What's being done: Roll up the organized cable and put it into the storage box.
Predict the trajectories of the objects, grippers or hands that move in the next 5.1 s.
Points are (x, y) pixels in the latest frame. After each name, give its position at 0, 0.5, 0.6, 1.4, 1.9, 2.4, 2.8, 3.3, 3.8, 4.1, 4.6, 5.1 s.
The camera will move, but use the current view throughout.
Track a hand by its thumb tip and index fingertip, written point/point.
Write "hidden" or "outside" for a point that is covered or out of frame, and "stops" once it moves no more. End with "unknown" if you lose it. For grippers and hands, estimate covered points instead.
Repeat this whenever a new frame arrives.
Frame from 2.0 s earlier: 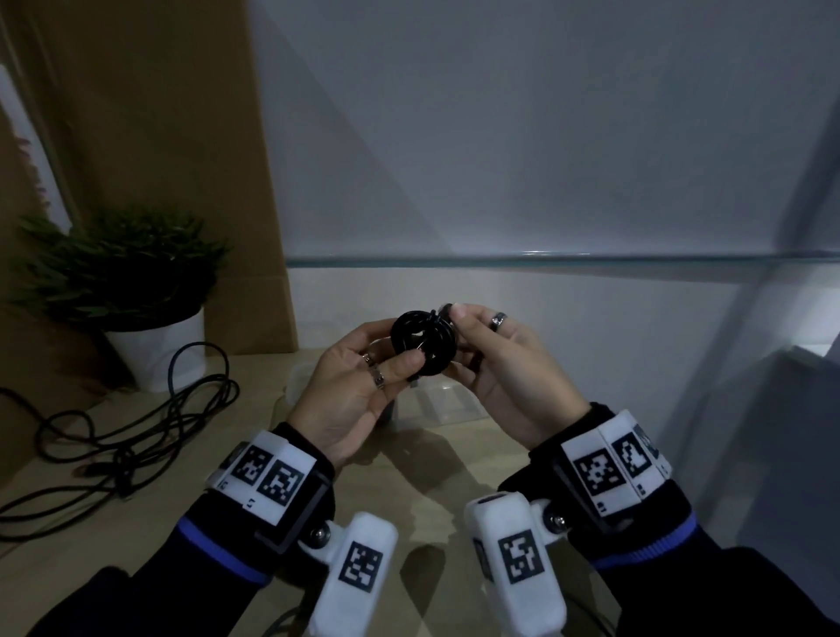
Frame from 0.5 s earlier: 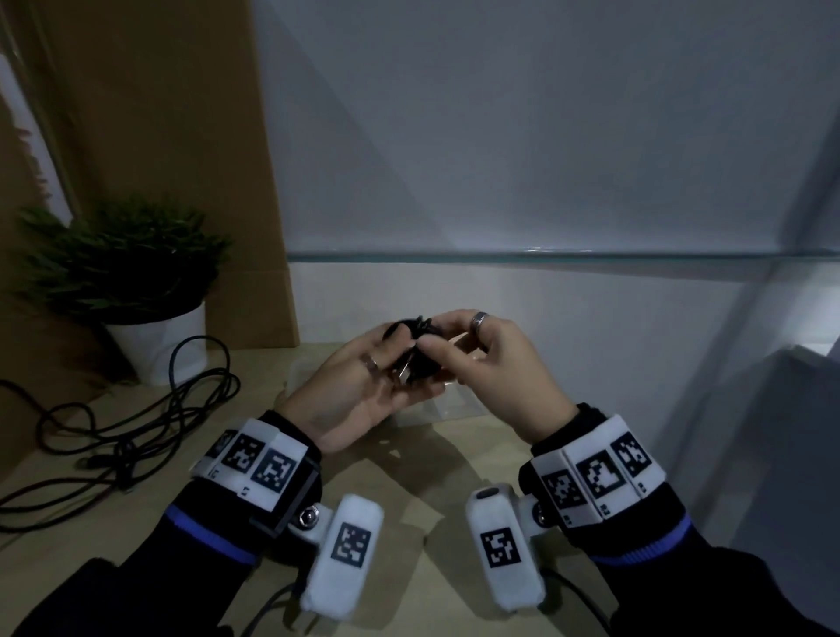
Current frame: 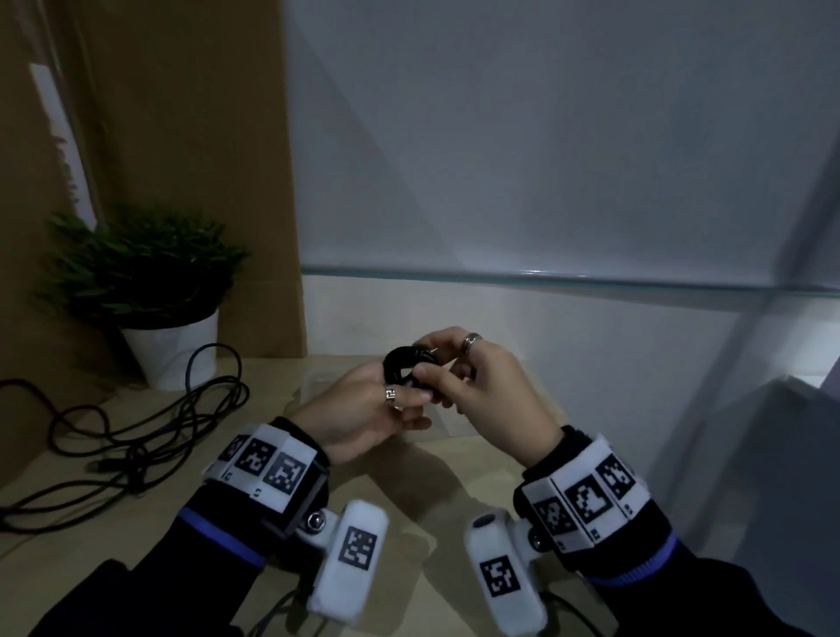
black cable: (409, 369) (424, 383) (423, 402) (425, 409) stops
black cable: (177, 407) (177, 407) (177, 407) (109, 425) (366, 292) (490, 303) (515, 389) (546, 334) (456, 329) (462, 325) (407, 358) (462, 356)
left hand: (439, 404)/(446, 370) (374, 397)/(400, 382) (367, 398)/(398, 392) (228, 344)/(189, 323) (354, 245)/(355, 268) (346, 287)/(300, 314) (453, 363)/(424, 354) (434, 353)/(423, 377) (440, 324)/(447, 345) (424, 330)/(466, 340) (349, 285)/(385, 286) (451, 339)/(458, 386)
right hand: (414, 366)/(412, 348) (416, 370)/(430, 370) (413, 386)/(430, 384) (398, 362)/(402, 357) (340, 325)/(326, 341) (641, 303)/(633, 322) (553, 393)/(540, 311) (604, 308)/(589, 292) (462, 334)/(437, 349) (495, 321)/(453, 313) (415, 422)/(408, 446) (481, 318)/(471, 326)

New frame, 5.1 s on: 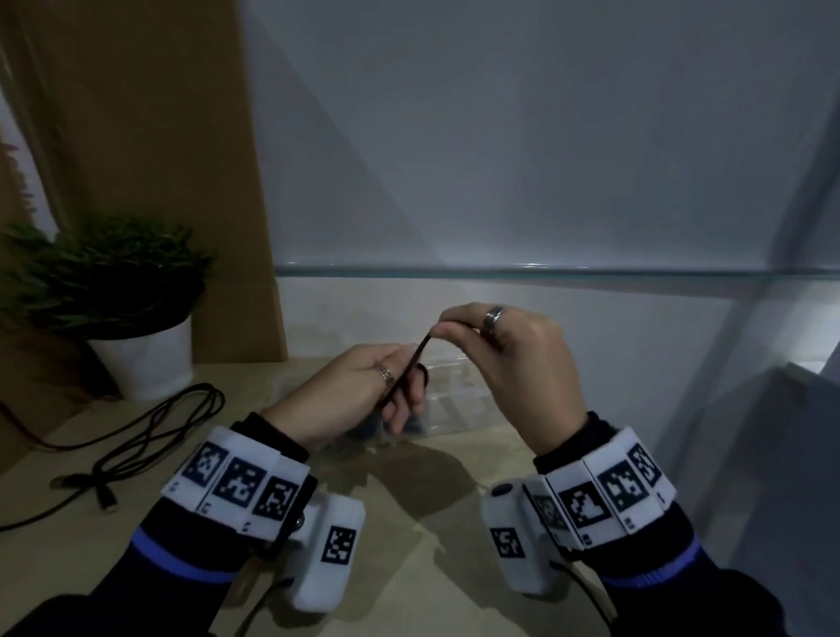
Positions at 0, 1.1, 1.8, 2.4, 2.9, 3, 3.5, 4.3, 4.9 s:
black cable: (413, 361) (432, 384) (409, 370) (396, 365) (387, 354) (382, 348) (421, 392) (425, 401) (356, 346)
left hand: (414, 341)/(421, 391) (435, 380)/(457, 420) (410, 342)/(419, 368) (389, 347)/(407, 356) (380, 317)/(419, 336) (362, 309)/(399, 317) (414, 344)/(446, 396) (430, 361)/(450, 410) (355, 321)/(384, 323)
right hand: (437, 319)/(432, 327) (443, 321)/(456, 320) (430, 337)/(425, 350) (425, 336)/(421, 340) (409, 395)/(420, 420) (394, 418)/(406, 441) (446, 322)/(446, 329) (438, 330)/(439, 339) (378, 417)/(374, 431)

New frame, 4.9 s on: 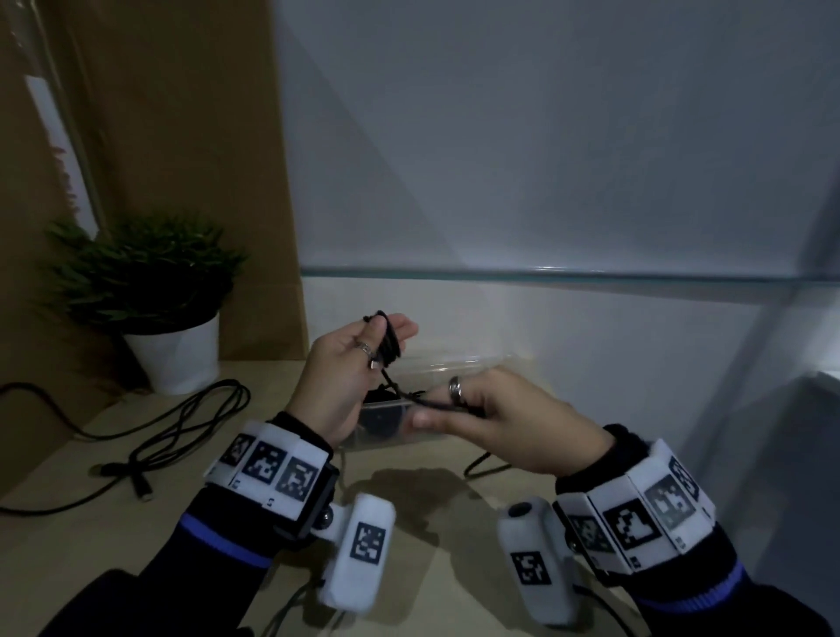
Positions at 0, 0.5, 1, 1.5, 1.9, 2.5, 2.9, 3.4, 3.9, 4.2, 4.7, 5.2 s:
black cable: (386, 344) (453, 406) (405, 338) (419, 363) (455, 425) (406, 333) (427, 381) (436, 400) (433, 360) (422, 363) (423, 370) (425, 391)
left hand: (384, 321)/(411, 323) (452, 375)/(489, 413) (394, 309)/(434, 313) (427, 363)/(453, 361) (468, 389)/(501, 436) (391, 310)/(436, 308) (441, 363)/(450, 393) (444, 412)/(454, 409) (440, 350)/(447, 339) (409, 323)/(438, 328) (406, 329)/(427, 339) (416, 342)/(437, 348)
right hand: (409, 414)/(403, 428) (449, 337)/(457, 345) (430, 425)/(414, 430) (435, 371)/(431, 373) (468, 328)/(476, 323) (436, 416)/(417, 409) (427, 376)/(440, 352) (422, 390)/(437, 378) (447, 331)/(448, 357) (440, 338)/(443, 362) (476, 326)/(479, 338) (469, 333)/(464, 342)

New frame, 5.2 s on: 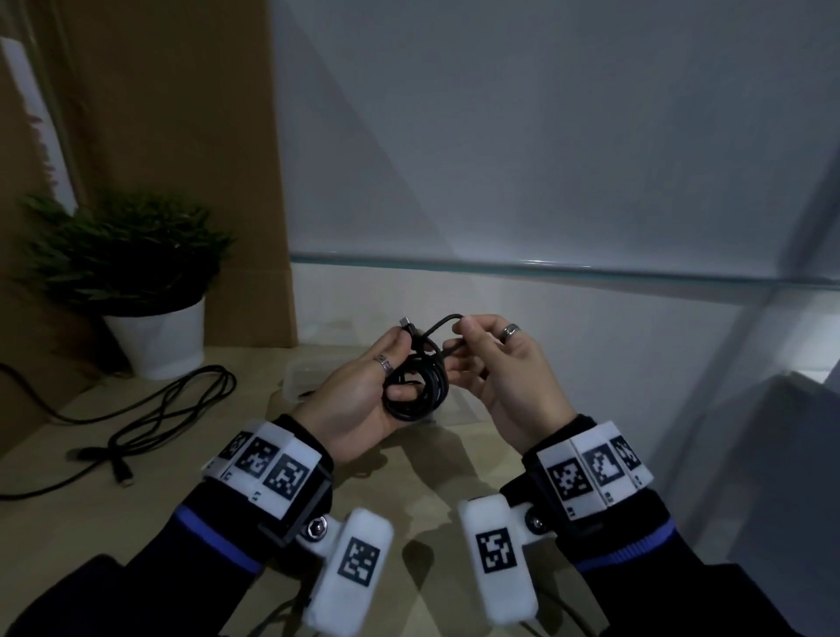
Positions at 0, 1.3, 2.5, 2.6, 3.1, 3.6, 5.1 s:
black cable: (416, 380) (412, 375) (390, 341) (391, 339) (400, 350) (389, 349) (414, 344)
left hand: (408, 330)/(429, 336) (401, 330)/(435, 336) (400, 328)/(412, 314) (400, 329)/(413, 315) (403, 331)/(421, 324) (389, 319)/(409, 330) (417, 336)/(430, 321)
right hand: (461, 322)/(456, 331) (399, 391)/(395, 372) (416, 378)/(394, 364) (414, 382)/(386, 362) (417, 352)/(415, 378) (417, 356)/(397, 372) (459, 320)/(445, 323)

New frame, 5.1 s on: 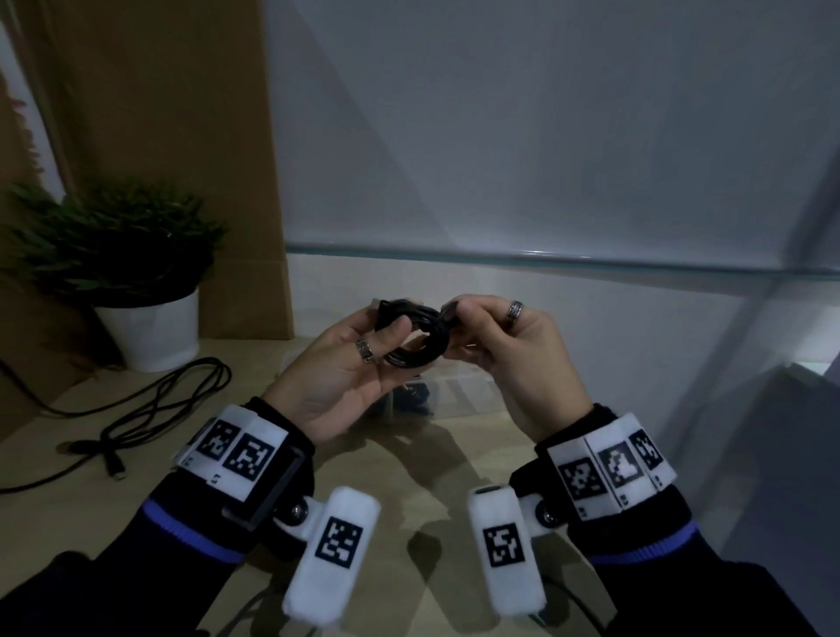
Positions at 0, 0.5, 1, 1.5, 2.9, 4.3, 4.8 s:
black cable: (412, 334) (410, 341) (415, 351) (413, 372) (448, 382) hidden (454, 396)
black cable: (142, 419) (142, 419) (142, 419) (142, 419) (142, 419) (209, 395) (398, 272)
left hand: (414, 325)/(428, 311) (405, 329)/(418, 316) (413, 346)/(420, 328) (451, 412)/(437, 359) (377, 379)/(392, 370) (225, 386)/(220, 402) (352, 214)/(350, 246)
right hand: (458, 309)/(444, 313) (470, 298)/(429, 305) (428, 333)/(425, 341) (413, 347)/(410, 353) (438, 368)/(440, 365) (376, 375)/(374, 404) (467, 304)/(461, 328)

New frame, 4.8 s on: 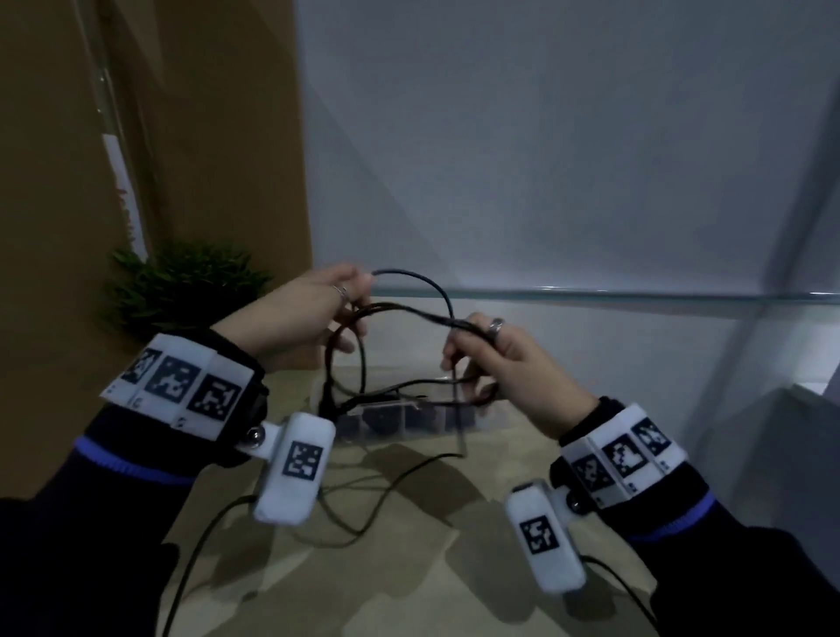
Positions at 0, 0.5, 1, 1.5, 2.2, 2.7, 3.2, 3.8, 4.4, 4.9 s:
black cable: (400, 315) (474, 472) (475, 302) (458, 349) (396, 369) (419, 373) (410, 371) (398, 363) (411, 359) (429, 397)
left hand: (369, 272)/(367, 296) (304, 279)/(319, 291) (442, 296)/(459, 309) (428, 346)/(447, 356) (382, 321)/(405, 315) (418, 335)/(447, 358) (424, 360)/(432, 394) (400, 332)/(421, 340) (413, 337)/(441, 341) (446, 359)/(467, 396)
right hand: (458, 336)/(452, 355) (670, 390)/(691, 366) (480, 319)/(473, 346) (454, 344)/(445, 350) (406, 412)/(405, 433) (430, 379)/(434, 403) (433, 349)/(430, 371) (404, 420)/(406, 443) (430, 395)/(435, 415) (430, 357)/(441, 359)

